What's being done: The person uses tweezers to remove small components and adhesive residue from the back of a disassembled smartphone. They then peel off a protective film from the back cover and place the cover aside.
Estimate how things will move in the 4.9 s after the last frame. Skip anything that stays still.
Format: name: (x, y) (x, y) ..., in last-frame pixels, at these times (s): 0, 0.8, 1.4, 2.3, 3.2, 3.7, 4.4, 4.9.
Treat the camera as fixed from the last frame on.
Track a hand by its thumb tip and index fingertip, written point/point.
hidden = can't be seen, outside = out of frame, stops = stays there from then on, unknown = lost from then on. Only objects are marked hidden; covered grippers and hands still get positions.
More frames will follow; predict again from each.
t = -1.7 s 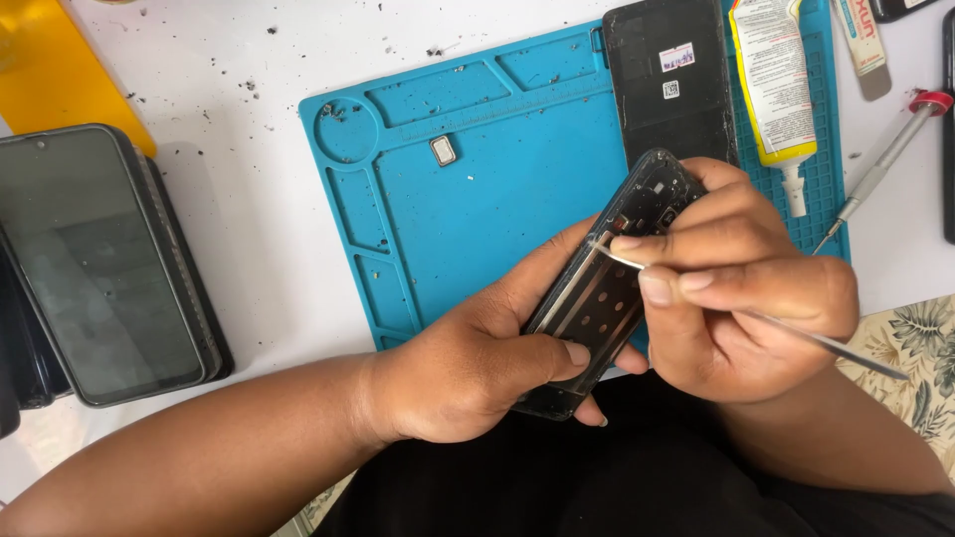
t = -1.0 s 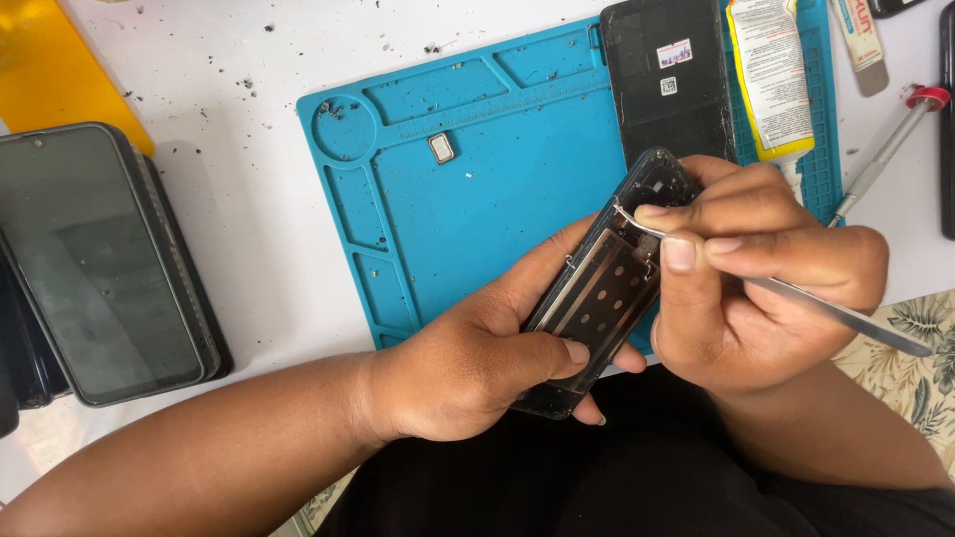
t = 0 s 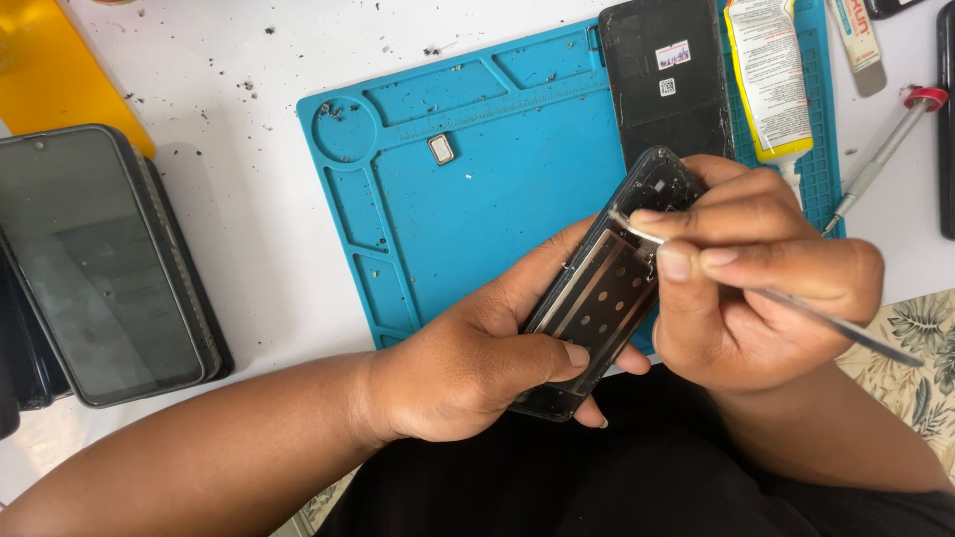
black smartphone without back cover: (604, 285) (606, 288) (585, 232) (552, 224) (583, 241) (605, 253) (613, 311) (617, 340)
curved metal tweezers: (768, 294) (781, 277) (871, 241) (781, 308) (746, 333) (920, 203) (746, 228) (750, 247)
left hand: (585, 354)/(633, 215) (584, 357)/(632, 218) (569, 318)/(587, 164) (443, 226)/(564, 132) (479, 239)/(596, 158) (527, 221)/(587, 216) (545, 249)/(558, 290) (581, 299)/(633, 279)
right hand: (677, 248)/(734, 259) (701, 223)/(771, 234) (846, 218)/(861, 203) (704, 307)/(714, 275) (656, 333)/(696, 324) (876, 196)/(838, 175) (683, 250)/(684, 185) (691, 277)/(668, 213)

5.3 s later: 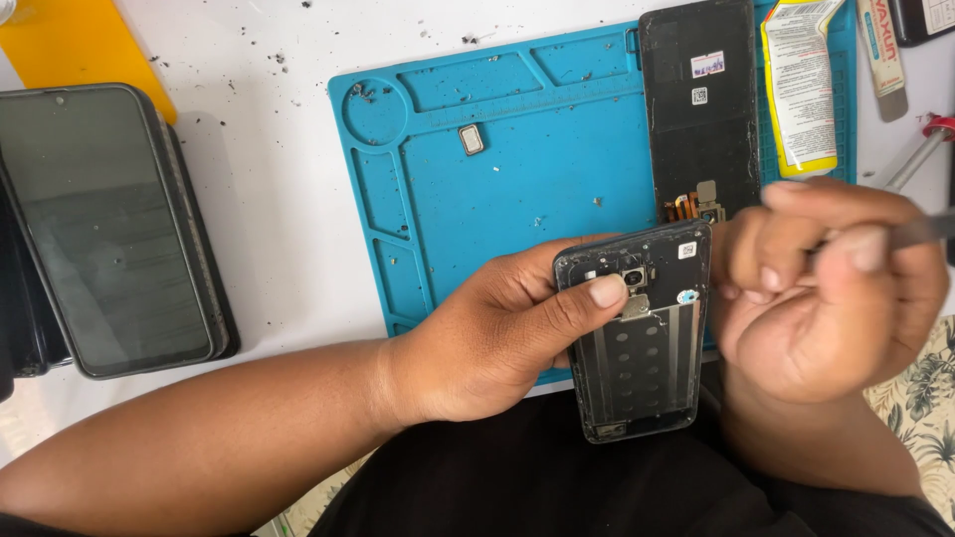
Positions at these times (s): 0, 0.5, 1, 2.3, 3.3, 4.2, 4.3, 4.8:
black smartphone without back cover: (636, 331) (627, 326) (620, 348) (617, 358) (609, 331) (604, 300) stops
curved metal tweezers: (901, 236) (776, 306) (783, 294) (801, 292) (882, 215) (794, 222) stops
left hand: (614, 286)/(665, 275) (608, 268)/(646, 200) (611, 279)/(651, 228) (612, 284)/(648, 249) (587, 249)/(620, 225) (560, 224)/(583, 226) (563, 230)/(585, 224) (560, 228)/(578, 216)
right hand: (853, 242)/(795, 209) (735, 289)/(745, 285) (734, 267)/(789, 272) (770, 281)/(833, 266) (922, 212)/(931, 132) (715, 279)/(717, 283) (721, 281)/(717, 288) (713, 315)/(721, 304)

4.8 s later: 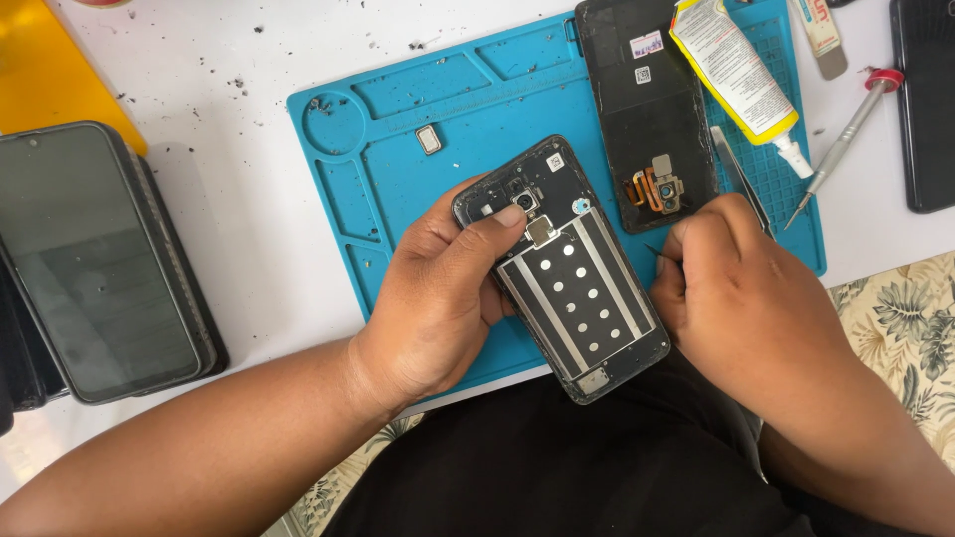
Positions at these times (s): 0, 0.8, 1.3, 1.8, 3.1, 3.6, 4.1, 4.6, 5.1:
black smartphone without back cover: (561, 270) (580, 290) (555, 274) (550, 264) (544, 240) (541, 232) (544, 233) (537, 241) (547, 238)
small thin scraper blade: (657, 252) (578, 248) (540, 236) (530, 243) (533, 244) (520, 259) (520, 266) (532, 238) (519, 263)
left hand: (512, 211)/(531, 199) (555, 263)/(590, 193) (553, 292)/(585, 188) (555, 308)/(590, 194) (548, 315)/(587, 185) (541, 315)/(607, 205) (549, 318)/(595, 190) (547, 322)/(592, 181) (548, 324)/(587, 183)
right hand: (684, 285)/(690, 274) (605, 250)/(591, 223) (562, 243)/(544, 221) (556, 247)/(539, 233) (549, 249)/(543, 242) (537, 258)/(527, 249) (536, 270)/(522, 260) (556, 243)/(540, 238) (550, 268)/(523, 257)

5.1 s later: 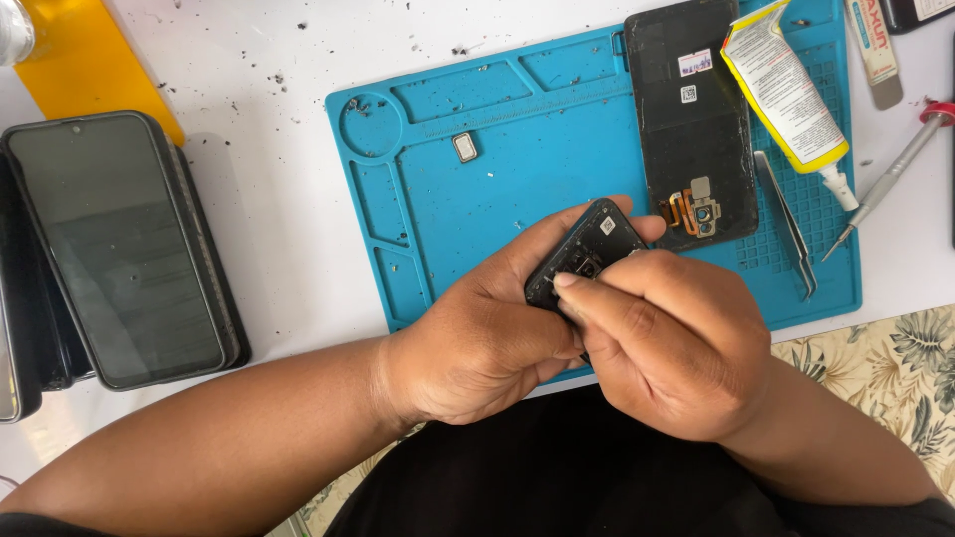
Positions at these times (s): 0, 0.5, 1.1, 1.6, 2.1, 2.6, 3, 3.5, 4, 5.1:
black smartphone without back cover: (585, 261) (578, 265) (574, 265) (582, 265) (581, 263) (580, 266) (636, 337) (620, 345) stops
small thin scraper blade: (552, 282) (563, 272) (561, 266) (536, 308) (547, 286) (544, 303) (642, 243) (596, 255) stops
left hand: (581, 350)/(630, 207) (587, 346)/(638, 212) (600, 352)/(654, 250) (596, 365)/(635, 220) (599, 357)/(646, 222) (591, 366)/(648, 243) (611, 294)/(657, 269) (610, 302)/(632, 310) (614, 304)/(636, 310) (608, 304)/(610, 319)
right hand: (589, 295)/(562, 282) (594, 284)/(576, 271) (591, 275)/(580, 264) (584, 322)/(548, 304) (577, 288)/(566, 284) (582, 308)/(559, 298) (664, 251)/(660, 231) (624, 268)/(608, 251) (631, 281)/(612, 259) (627, 279)/(606, 260)

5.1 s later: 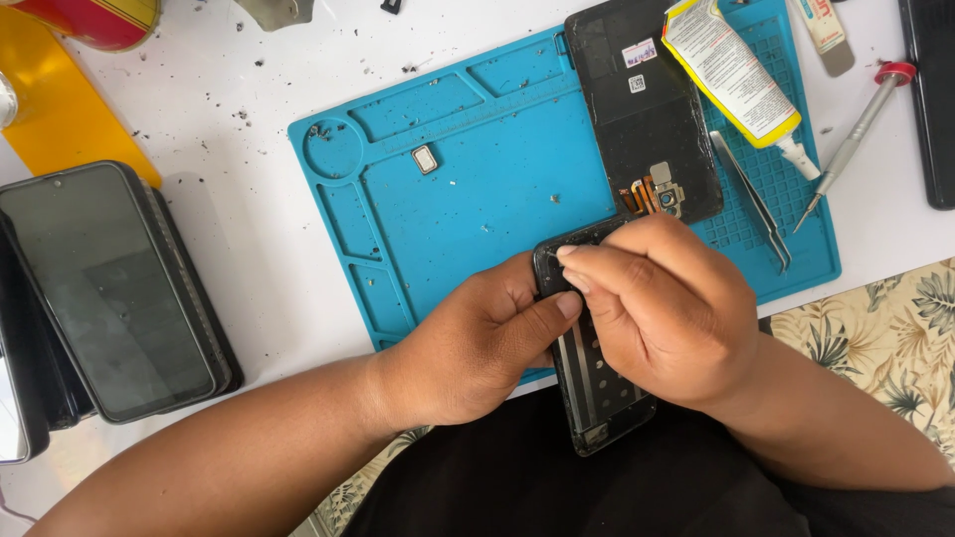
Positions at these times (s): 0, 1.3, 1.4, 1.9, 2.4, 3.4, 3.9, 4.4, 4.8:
black smartphone without back cover: (591, 340) (582, 343) (583, 342) (584, 344) (586, 342) (600, 324) (603, 307) (607, 294) (597, 298)
small thin scraper blade: (554, 255) (554, 250) (545, 261) (539, 266) (541, 268) (636, 234) (693, 263) (630, 233) (575, 230)
left hand: (575, 297)/(581, 311) (577, 296)/(581, 312) (576, 296)/(583, 311) (573, 296)/(579, 308) (573, 298)/(587, 305) (574, 287)/(599, 289) (544, 257)/(561, 246) (544, 292)/(575, 212) (550, 311)/(579, 214)
right hand: (587, 270)/(567, 254) (581, 262)/(565, 246) (580, 274)/(559, 258) (581, 269)/(554, 263) (580, 269)/(553, 265) (664, 241)/(654, 222) (715, 251)/(705, 253) (662, 229)/(656, 227) (623, 231)/(593, 223)

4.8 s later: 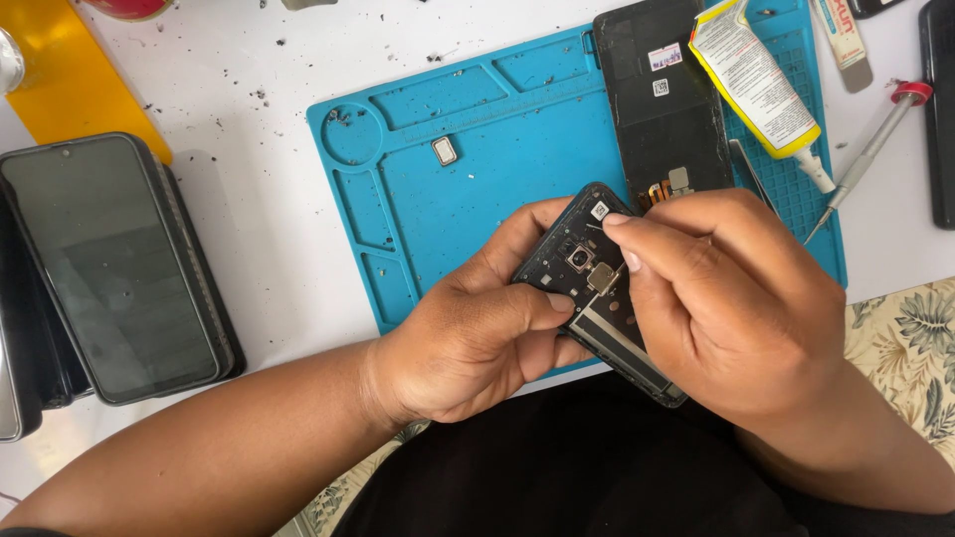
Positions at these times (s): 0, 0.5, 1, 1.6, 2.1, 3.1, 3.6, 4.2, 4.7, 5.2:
black smartphone without back cover: (613, 297) (599, 298) (602, 298) (584, 287) (592, 290) (586, 288) (581, 288) (579, 283) (586, 291) (586, 291)
small thin scraper blade: (597, 227) (567, 280) (595, 234) (574, 257) (592, 232) (595, 229) (580, 242) (579, 244) (590, 225) (589, 227)
left hand: (566, 308)/(598, 212) (571, 322)/(611, 220) (570, 328)/(609, 220) (568, 329)/(608, 218) stops
right hand: (646, 231)/(616, 220) (620, 274)/(589, 276) (640, 234)/(615, 236) (612, 266)/(584, 257) (633, 237)/(609, 236) (635, 245)/(608, 234) (627, 250)/(595, 243) (623, 259)/(591, 249) (634, 243)/(606, 231) (627, 247)/(604, 232)

